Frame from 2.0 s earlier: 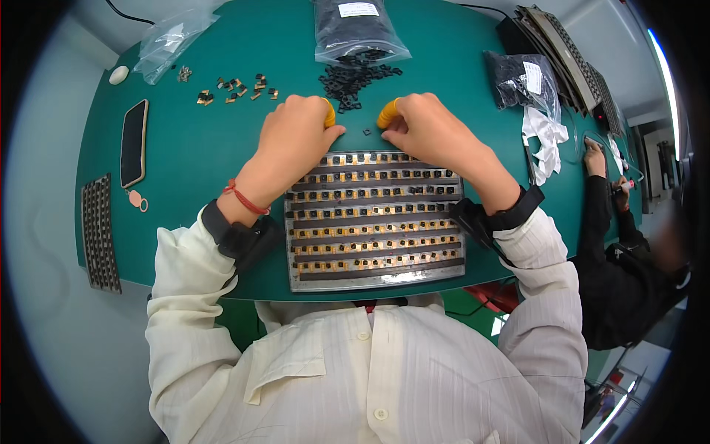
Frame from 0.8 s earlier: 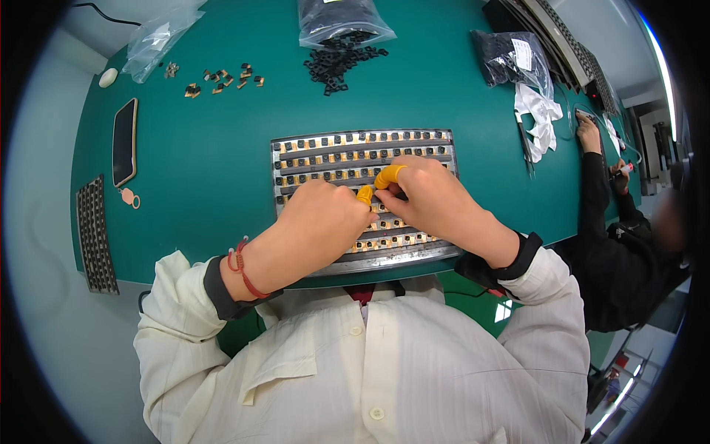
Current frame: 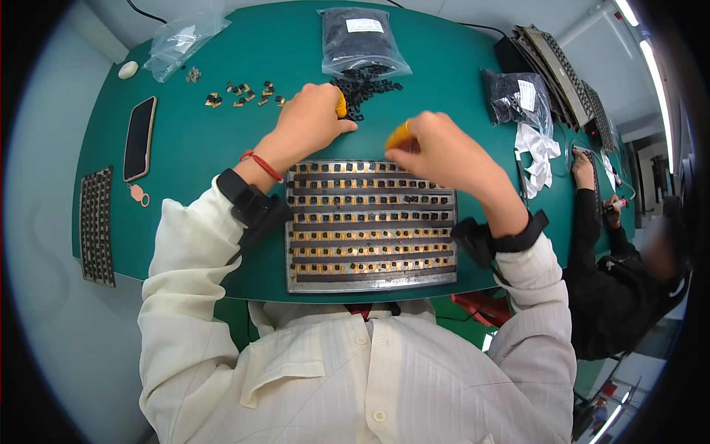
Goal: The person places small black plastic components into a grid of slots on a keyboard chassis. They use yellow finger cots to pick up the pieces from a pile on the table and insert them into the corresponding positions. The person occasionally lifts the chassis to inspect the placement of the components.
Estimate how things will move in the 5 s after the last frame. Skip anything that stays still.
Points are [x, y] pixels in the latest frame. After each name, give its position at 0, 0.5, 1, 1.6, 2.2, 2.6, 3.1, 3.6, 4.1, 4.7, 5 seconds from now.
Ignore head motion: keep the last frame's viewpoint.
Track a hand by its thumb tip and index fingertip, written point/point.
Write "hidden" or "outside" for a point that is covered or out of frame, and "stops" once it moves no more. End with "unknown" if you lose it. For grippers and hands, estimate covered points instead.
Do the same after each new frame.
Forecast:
small black plastic component: hidden [333, 134] [337, 131] [328, 194] [297, 234] stops
small black plastic component: hidden hidden [370, 133] [371, 129] [457, 220] [445, 231] stops
small black plastic component: hidden hidden hidden hidden hidden hidden hidden hidden [332, 141] [335, 139] [319, 158]
small black plastic component: hidden hidden hidden hidden hidden hidden hidden hidden [350, 122] [362, 135] [358, 132]
left hand: [348, 122]/[331, 112] [316, 127]/[306, 120] [331, 133]/[325, 123] [323, 195]/[318, 185] [290, 239]/[285, 229] [298, 257]/[267, 264] [316, 154]/[310, 135] [345, 132]/[336, 121] [310, 135]/[300, 130] [331, 141]/[326, 132] [314, 159]/[309, 148]
right hand: [394, 157]/[397, 147] [366, 135]/[373, 121] [387, 131]/[387, 122] [372, 132]/[376, 125] [464, 226]/[466, 215] [452, 237]/[455, 227] [433, 245]/[458, 255] [431, 172]/[437, 163] [365, 125]/[365, 115] [370, 138]/[370, 128] [364, 134]/[365, 127]

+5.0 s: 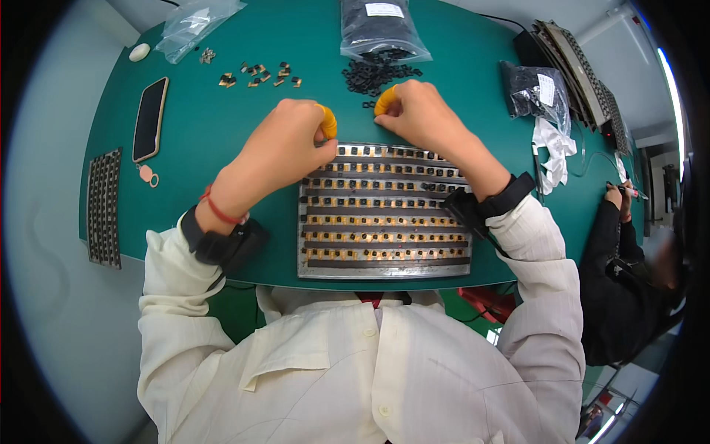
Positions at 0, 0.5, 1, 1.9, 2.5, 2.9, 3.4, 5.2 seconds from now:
small black plastic component: [335, 140] [321, 217] hidden hidden hidden [318, 219] stops
small black plastic component: [376, 117] [421, 139] [454, 225] hidden hidden [456, 222] stops
small black plastic component: [365, 104] [365, 104] [365, 104] [365, 104] [365, 104] [362, 106] [349, 121] [332, 236]
small black plastic component: [372, 104] [372, 104] [372, 104] [372, 104] [372, 104] [372, 104] [368, 106] [440, 221]
left hand: [331, 141]/[326, 130] [315, 223]/[313, 212] [315, 240]/[295, 245] [307, 244]/[287, 246] [328, 202]/[315, 197] [365, 113]/[357, 100] [324, 110]/[320, 99] [338, 245]/[310, 246]
right hand: [382, 119]/[383, 111] [431, 143]/[433, 132] [460, 231]/[465, 221] [452, 238]/[472, 249] [453, 241]/[471, 247] [440, 160]/[445, 149] [367, 113]/[378, 105] [449, 227]/[453, 217]

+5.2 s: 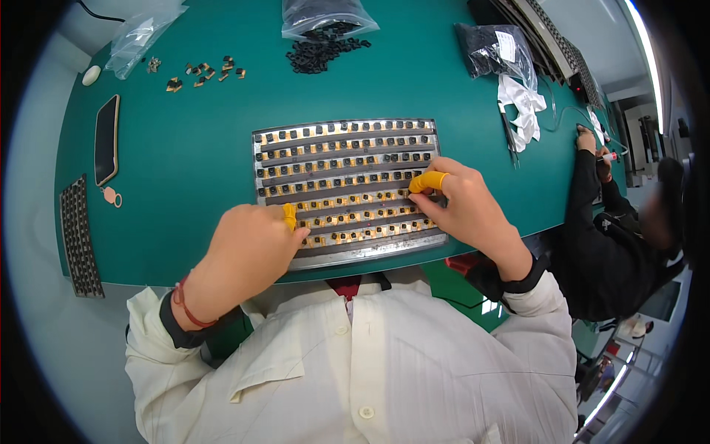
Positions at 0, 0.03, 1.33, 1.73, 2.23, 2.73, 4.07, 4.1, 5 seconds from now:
small black plastic component: [297, 226] [297, 227] [288, 209] stops
small black plastic component: hidden hidden hidden hidden [322, 90] [334, 112] [396, 194] [395, 194] [402, 196]
left hand: [304, 234]/[276, 240] [303, 234]/[274, 240] [290, 91]/[294, 84] [305, 108]/[304, 91] [291, 110]/[290, 101] [284, 112]/[278, 105] [315, 231]/[282, 234] [313, 231]/[282, 232] [280, 115]/[275, 102]
right hand: [419, 198]/[422, 187] [419, 199]/[422, 188] [429, 160]/[441, 159] [401, 121]/[400, 113] [335, 109]/[336, 100] [345, 112]/[342, 102] [405, 201]/[412, 192] [402, 203]/[415, 199] [348, 111]/[346, 101]

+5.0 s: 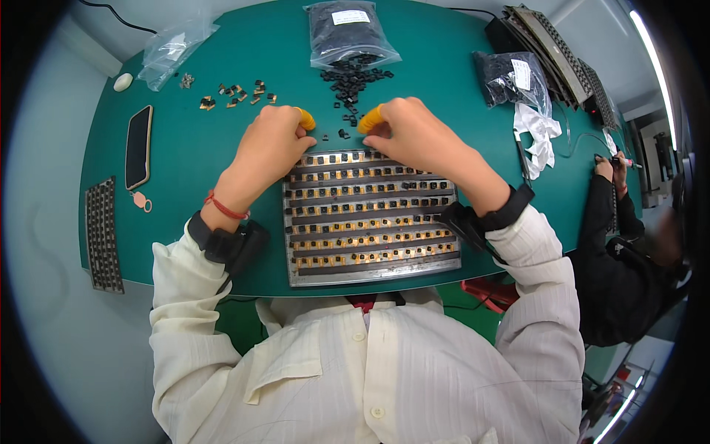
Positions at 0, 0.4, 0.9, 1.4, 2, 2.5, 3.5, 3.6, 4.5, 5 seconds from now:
small black plastic component: [325, 138] [327, 135] [327, 136] [324, 206] hidden hidden hidden hidden hidden hidden
small black plastic component: [346, 135] [349, 135] [410, 221] [403, 224] hidden hidden hidden hidden hidden hidden
small black plastic component: [341, 133] [341, 133] [341, 133] [341, 133] [341, 133] [341, 133] [341, 133] [329, 131] [356, 222] hidden
left hand: [308, 139]/[304, 127] [321, 140]/[317, 129] [325, 136]/[320, 128] [319, 209]/[316, 198] [347, 249]/[326, 250] [340, 200]/[322, 191] [319, 132]/[315, 122] [325, 134]/[320, 124] [350, 227]/[344, 220] [361, 261]/[334, 258]
right hand: [372, 140]/[370, 129] [355, 138]/[358, 131] [419, 225]/[424, 214] [413, 236]/[424, 236] [418, 234]/[427, 234] [360, 124]/[360, 114] [360, 134]/[363, 126] [365, 136]/[368, 128] [394, 239]/[412, 246] [395, 180]/[404, 174]

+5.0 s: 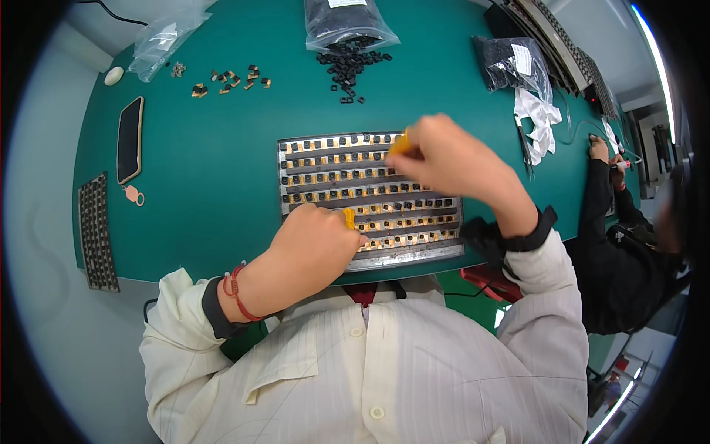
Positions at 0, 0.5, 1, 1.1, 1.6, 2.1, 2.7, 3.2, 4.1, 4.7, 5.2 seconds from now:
left hand: [361, 249]/[333, 247] [362, 226]/[338, 223] [342, 103]/[334, 93] [342, 100]/[333, 91] [356, 191]/[349, 181] [369, 237]/[344, 238] [365, 238]/[350, 241] [362, 240]/[354, 238] [346, 94]/[336, 86] [301, 211]/[295, 198] [290, 246]/[279, 246]
right hand: [396, 165]/[405, 158] [367, 103]/[366, 92] [400, 154]/[406, 147] [405, 191]/[413, 183] [384, 226]/[401, 226] [390, 173]/[399, 168] [357, 110]/[365, 101] [367, 114]/[367, 105] [387, 163]/[392, 157] [374, 230]/[395, 232] [379, 209]/[401, 204]

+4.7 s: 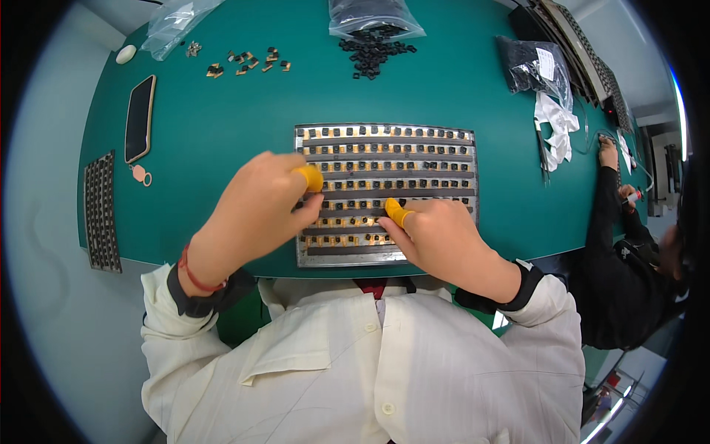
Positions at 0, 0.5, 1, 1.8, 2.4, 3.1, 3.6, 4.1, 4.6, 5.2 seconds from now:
small black plastic component: hidden hidden hidden [376, 106] [356, 105] [388, 121] [466, 219] [463, 222] [466, 217] hidden
left hand: [314, 200]/[309, 187] [300, 235]/[289, 234] [318, 250]/[293, 256] [349, 100]/[338, 91] [325, 110]/[313, 104] [316, 228]/[309, 217] [319, 246]/[287, 254] [313, 211]/[302, 189] [356, 107]/[337, 101] [321, 105]/[316, 94]
right hand: [387, 224]/[408, 226] [395, 202]/[416, 198] [402, 57]/[403, 53] [382, 111]/[387, 100] [369, 109]/[371, 101] [400, 124]/[400, 115] [474, 225]/[477, 213] [462, 231]/[484, 245] [459, 168]/[463, 156] [379, 102]/[383, 94]

